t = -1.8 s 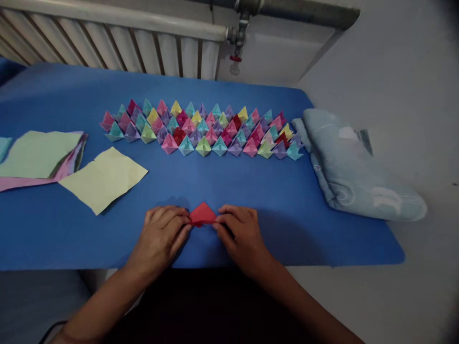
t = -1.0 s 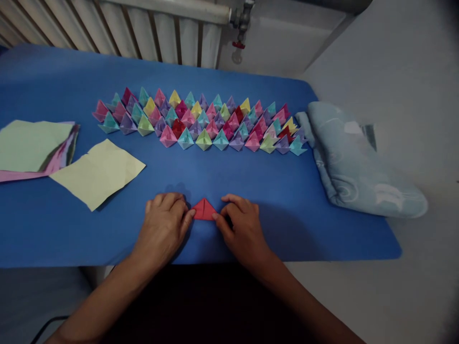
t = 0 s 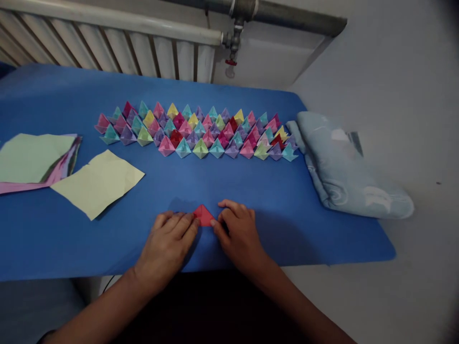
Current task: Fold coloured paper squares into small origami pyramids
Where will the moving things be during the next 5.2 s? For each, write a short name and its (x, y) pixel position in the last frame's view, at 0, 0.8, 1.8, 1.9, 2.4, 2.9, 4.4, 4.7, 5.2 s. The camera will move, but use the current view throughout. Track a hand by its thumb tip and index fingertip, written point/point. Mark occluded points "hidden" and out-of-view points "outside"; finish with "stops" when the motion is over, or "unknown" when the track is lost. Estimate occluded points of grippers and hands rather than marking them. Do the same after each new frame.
red origami paper: (204, 217) (197, 213) (204, 218) (207, 219) (206, 217) (206, 215) (214, 195) (212, 194) (206, 191)
left hand: (191, 232)/(203, 221) (181, 243)/(200, 230) (194, 237)/(201, 222) (200, 230)/(204, 217) (201, 222)/(205, 216) (206, 220)/(207, 215) (201, 195)/(205, 193) (202, 191)/(206, 193) (210, 194)/(209, 193)
right hand: (215, 218)/(218, 225) (195, 248)/(192, 220) (222, 249)/(216, 228) (226, 241)/(221, 225) (218, 222)/(211, 218) (218, 219)/(207, 219) (215, 197)/(222, 168) (223, 195)/(222, 187) (220, 194)/(211, 192)

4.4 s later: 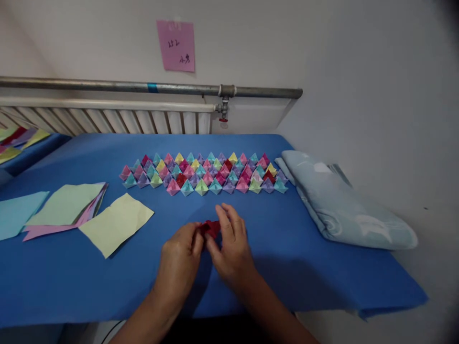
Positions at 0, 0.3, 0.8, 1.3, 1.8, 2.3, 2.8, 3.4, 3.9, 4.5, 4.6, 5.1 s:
red origami paper: (211, 229) (210, 228) (204, 226) (208, 229) (211, 236) (205, 245) (204, 246) (207, 248) (199, 255) (197, 262) (198, 263) (197, 256)
left hand: (200, 229)/(204, 228) (201, 226)/(205, 228) (207, 229)/(207, 228) (204, 230)/(207, 225) (201, 238)/(208, 232) (204, 243)/(199, 228) (205, 244)/(204, 254) (211, 253)/(209, 259) (205, 261)/(196, 278) (192, 260)/(199, 256) (192, 260)/(199, 258) (188, 264)/(198, 260)
right hand: (212, 231)/(216, 205) (218, 229)/(217, 222) (216, 228)/(208, 227) (215, 228)/(208, 225) (219, 231)/(214, 229) (213, 238)/(214, 231) (207, 237)/(207, 231) (208, 232)/(208, 240) (201, 234)/(203, 247) (194, 240)/(194, 246) (194, 239)/(195, 242) (203, 265)/(199, 263)

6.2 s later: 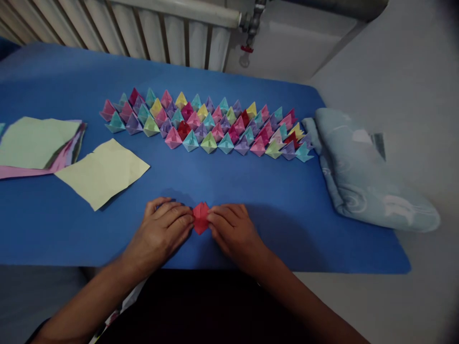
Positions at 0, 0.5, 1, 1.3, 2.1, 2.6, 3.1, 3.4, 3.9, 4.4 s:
left hand: (191, 222)/(196, 219) (190, 223)/(197, 218) (191, 225)/(201, 219) (194, 224)/(204, 219) (194, 222)/(207, 216) (195, 223)/(205, 217) (200, 220)/(204, 216) (197, 212)/(198, 211) stops
right hand: (212, 222)/(206, 221) (214, 222)/(205, 222) (214, 222)/(205, 221) (212, 223)/(203, 220) (213, 223)/(204, 217) (213, 221)/(209, 223) (212, 217)/(210, 219) (212, 213)/(210, 218) stops

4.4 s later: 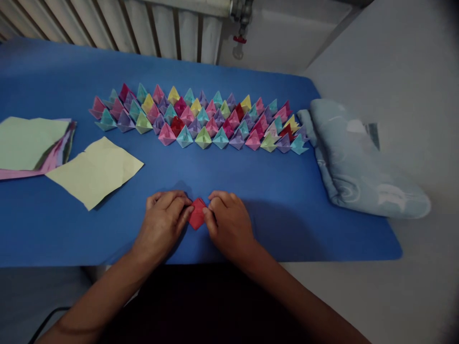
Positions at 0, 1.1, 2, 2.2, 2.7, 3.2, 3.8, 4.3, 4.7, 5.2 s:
red origami paper: (198, 214) (202, 214) (201, 202) (199, 203) (202, 217) (202, 220) (203, 216) (203, 213) stops
left hand: (191, 205)/(193, 204) (191, 219)/(202, 212) (197, 203)/(186, 203) (194, 205)/(193, 196) (194, 221)/(202, 215) (193, 228)/(203, 214) (195, 224)/(203, 214) (193, 220)/(199, 217) (195, 212)/(194, 216) (197, 210)/(192, 215)
right hand: (207, 208)/(205, 210) (219, 210)/(220, 207) (201, 215)/(204, 205) (207, 211)/(203, 212) (214, 218)/(203, 217) (216, 228)/(205, 224) (212, 223)/(207, 222) (213, 218)/(210, 221) (213, 213)/(212, 218) (212, 212)/(212, 216)

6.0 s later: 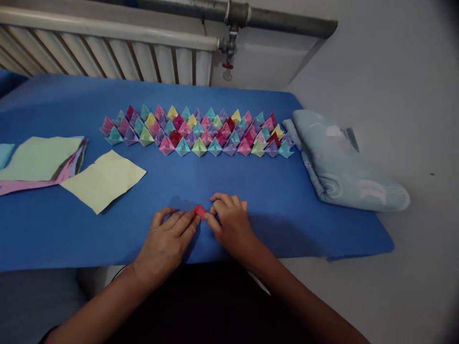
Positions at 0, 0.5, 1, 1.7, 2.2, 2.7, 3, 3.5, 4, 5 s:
red origami paper: (199, 213) (201, 213) (193, 214) (203, 213) (206, 208) (192, 197) (194, 193) (196, 197) (187, 197) (194, 218)
left hand: (190, 227)/(202, 218) (189, 227)/(202, 218) (174, 234)/(190, 220) (199, 216)/(203, 212) (202, 208)/(203, 211) (189, 196)/(193, 198) (190, 195)/(198, 193) (195, 195)/(196, 190) (189, 199)/(186, 190) (192, 216)/(188, 228)
right hand: (206, 211)/(210, 216) (214, 210)/(211, 209) (201, 208)/(197, 215) (224, 196)/(225, 197) (225, 200)/(226, 200) (221, 201)/(221, 203) (192, 201)/(196, 197) (203, 196)/(192, 194) (202, 205)/(188, 200) (195, 204)/(195, 215)

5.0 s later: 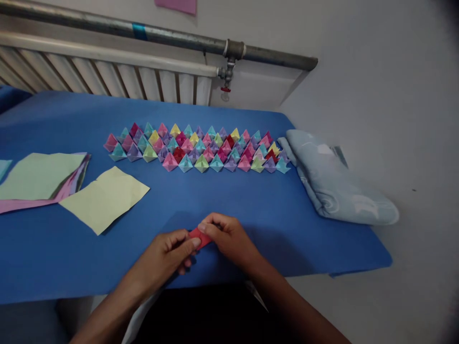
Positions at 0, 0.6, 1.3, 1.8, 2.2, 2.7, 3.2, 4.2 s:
red origami paper: (200, 238) (200, 237) (200, 236) (199, 236) (200, 237) (199, 236) (199, 235) (197, 221)
left hand: (198, 236)/(193, 249) (191, 241)/(199, 239) (194, 240)/(198, 236) (195, 230)/(191, 236) (195, 231)/(199, 228) (185, 250)/(201, 232) (180, 252)/(196, 237) (195, 224)/(193, 215)
right hand: (201, 223)/(201, 234) (205, 233)/(199, 234) (207, 236)/(204, 240) (206, 229)/(208, 236) stops

